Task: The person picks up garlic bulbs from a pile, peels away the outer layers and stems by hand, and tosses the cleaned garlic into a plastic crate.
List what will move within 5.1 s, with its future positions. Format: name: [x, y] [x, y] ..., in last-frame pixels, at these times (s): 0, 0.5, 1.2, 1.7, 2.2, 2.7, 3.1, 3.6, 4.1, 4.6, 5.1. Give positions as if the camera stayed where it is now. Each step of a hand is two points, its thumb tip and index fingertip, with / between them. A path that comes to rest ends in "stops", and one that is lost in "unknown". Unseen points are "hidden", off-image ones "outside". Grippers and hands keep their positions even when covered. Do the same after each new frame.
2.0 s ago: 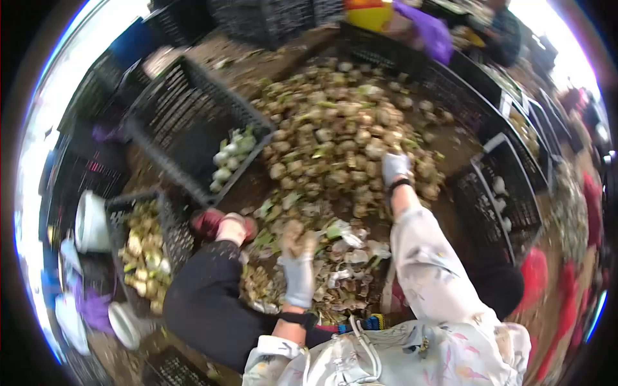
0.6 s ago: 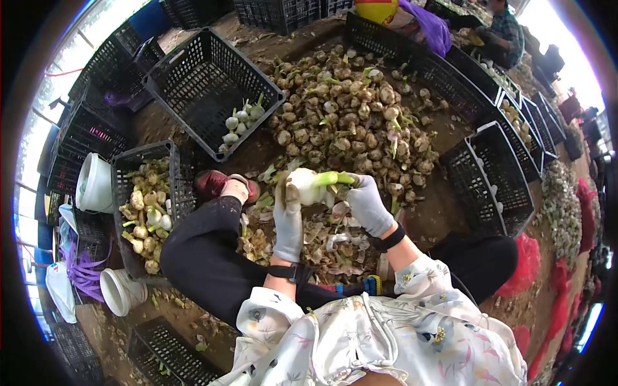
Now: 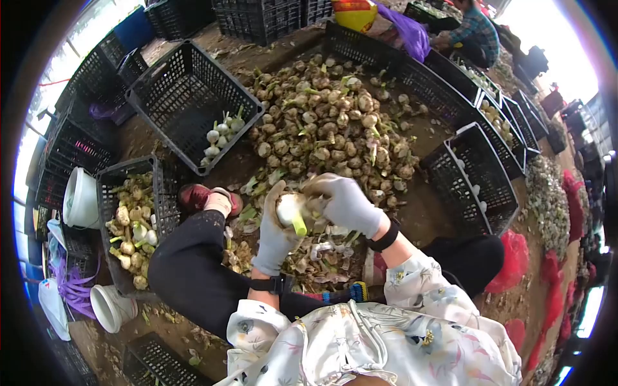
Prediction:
garlic bulb with green stem: [290, 209] [281, 198] [338, 201] [486, 168] [470, 176] stops
garlic bulb with green stem: hidden hidden hidden [380, 155] [306, 194] [300, 200] [294, 200] [298, 197] [291, 204] [301, 219] [289, 210]
left hand: [311, 222]/[284, 184] [285, 204]/[269, 191] [297, 199]/[298, 186] [297, 197]/[294, 189] [316, 204]/[298, 175] [314, 209]/[292, 181] [310, 210]/[290, 186] [295, 198]/[287, 180] [303, 211]/[290, 188] [314, 229]/[307, 200] [284, 202]/[285, 197]
right hand: [314, 202]/[307, 185] [300, 213]/[301, 207] [373, 182]/[352, 180] [381, 160]/[380, 149] [310, 185]/[313, 177] [312, 200]/[307, 191] [312, 203]/[305, 190] [326, 202]/[315, 187] [333, 208]/[334, 200] [321, 214]/[319, 208] [313, 207]/[315, 203]

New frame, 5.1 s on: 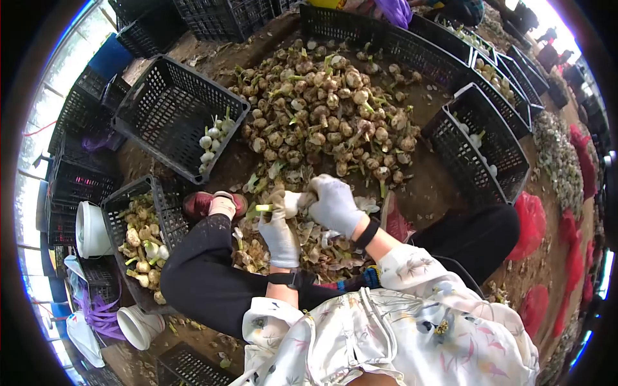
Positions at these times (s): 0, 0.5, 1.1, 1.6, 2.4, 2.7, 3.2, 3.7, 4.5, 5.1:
garlic bulb with green stem: [288, 204] [292, 201] [242, 165] [212, 113] stops
garlic bulb with green stem: hidden hidden hidden [331, 150] [291, 188] [294, 193] [298, 190] [295, 202] [284, 190] hidden
left hand: [277, 198]/[280, 193] [266, 196]/[279, 183] [231, 180]/[243, 164] [310, 183]/[286, 160] [306, 196]/[282, 178] [296, 196]/[281, 181] [289, 193]/[290, 180] [308, 209]/[288, 178] [272, 194]/[274, 185] [306, 187]/[285, 167]
right hand: [310, 198]/[312, 193] [319, 199]/[314, 195] [345, 185]/[342, 177] [343, 143]/[335, 141] [297, 184]/[291, 174] [311, 187]/[299, 177] [316, 180]/[306, 171] [330, 194]/[332, 180] [334, 212]/[331, 208] [327, 145]/[319, 144]

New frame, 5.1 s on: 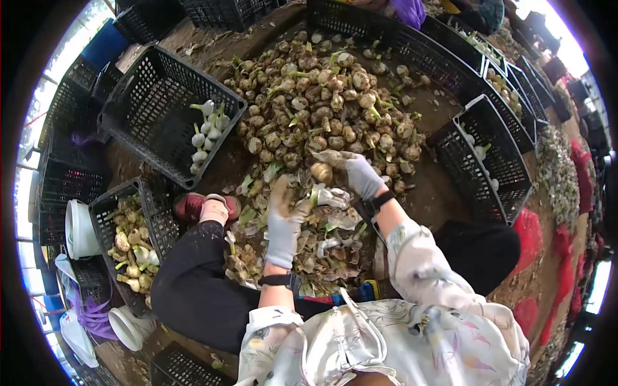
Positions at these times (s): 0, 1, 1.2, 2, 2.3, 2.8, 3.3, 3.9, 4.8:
garlic bulb with green stem: [322, 173] [292, 197] [293, 198] [290, 201] [291, 211] [293, 220] [295, 220] [271, 205] [187, 153]
left hand: [306, 203]/[283, 179] [299, 222]/[279, 198] [301, 220]/[285, 197] [303, 225]/[284, 195] [308, 228]/[289, 197] [313, 236]/[296, 201] [312, 234]/[297, 201] [255, 214]/[259, 202] [250, 199]/[257, 198]
right hand: [331, 157]/[322, 153] [312, 208]/[302, 197] [304, 210]/[298, 199] [330, 187]/[324, 182] [313, 220]/[306, 204] [310, 219]/[306, 207] [315, 220]/[311, 211] [324, 193]/[328, 184] [339, 176]/[345, 168]

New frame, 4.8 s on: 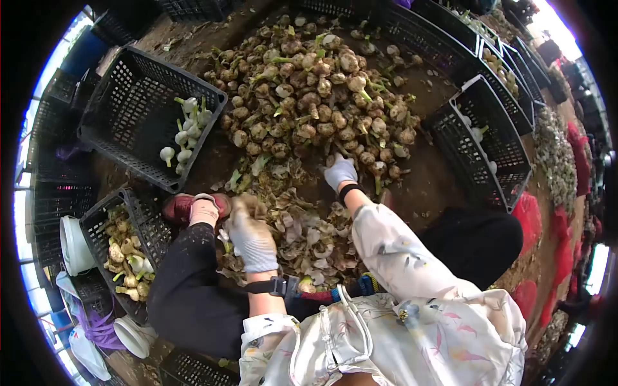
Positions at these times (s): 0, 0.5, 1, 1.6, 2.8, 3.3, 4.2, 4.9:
garlic bulb with green stem: hidden [281, 202] [277, 211] [283, 213] [290, 236] [267, 223] [474, 122] hidden
garlic bulb with green stem: hidden hidden hidden hidden hidden hidden [375, 167] [283, 218]
left hand: [235, 201]/[243, 199] [295, 206]/[263, 181] [300, 217]/[262, 189] [295, 219]/[276, 197] [301, 233]/[281, 203] [245, 225]/[252, 210] [364, 161]/[363, 130] [312, 232]/[262, 204]
right hand: [331, 165]/[336, 156] [306, 176]/[304, 163] [283, 210]/[276, 203] [299, 207]/[293, 198] [305, 231]/[304, 220] [320, 199]/[320, 189] [377, 168]/[381, 155] [303, 202]/[290, 198]

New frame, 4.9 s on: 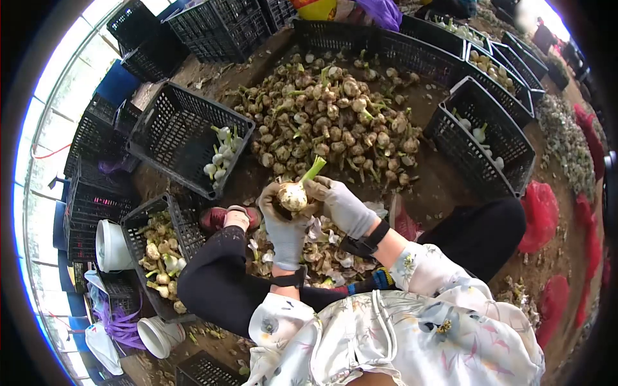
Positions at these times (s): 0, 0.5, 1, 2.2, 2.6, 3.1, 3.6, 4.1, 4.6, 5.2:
garlic bulb with green stem: [294, 196] [303, 200] [301, 202] [303, 221] [288, 206] [284, 207] [459, 106] hidden hidden hidden
garlic bulb with green stem: hidden hidden hidden hidden hidden hidden [390, 131] [312, 152] [261, 199] [264, 206]
left hand: [315, 206]/[278, 186] [325, 212]/[291, 190] [301, 202]/[293, 189] [324, 228]/[299, 192] [295, 206]/[285, 195] [261, 208]/[274, 196] [290, 195]/[290, 189] [296, 185]/[311, 179] [301, 205]/[276, 186] [299, 209]/[279, 187]
right hand: [306, 181]/[300, 183] [313, 194]/[307, 189] [320, 200]/[317, 193] [321, 216]/[319, 208] [307, 219]/[305, 211] [349, 224]/[356, 222] [392, 133]/[390, 130] [329, 168]/[330, 155] [276, 191]/[277, 186] [302, 198]/[293, 189]

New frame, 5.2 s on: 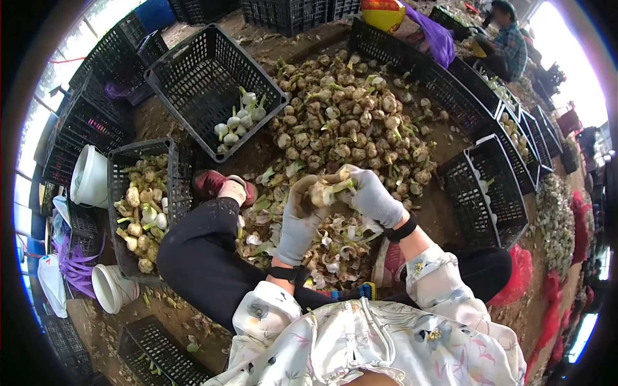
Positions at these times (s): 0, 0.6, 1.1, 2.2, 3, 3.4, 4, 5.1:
garlic bulb with green stem: [322, 194] [314, 194] [314, 205] [281, 138] [241, 100] stops
left hand: [330, 206]/[315, 176] [326, 199]/[312, 178] [323, 216]/[313, 181] [253, 174]/[271, 162] [323, 196]/[304, 170] [326, 202]/[308, 176] [317, 193]/[310, 178] [318, 202]/[302, 176]
right hand: [333, 195]/[327, 182] [335, 191]/[331, 184] [330, 204]/[326, 193] [347, 191]/[346, 183] [312, 180]/[314, 179] [320, 190]/[315, 186] [330, 197]/[325, 187] [323, 193]/[324, 186]

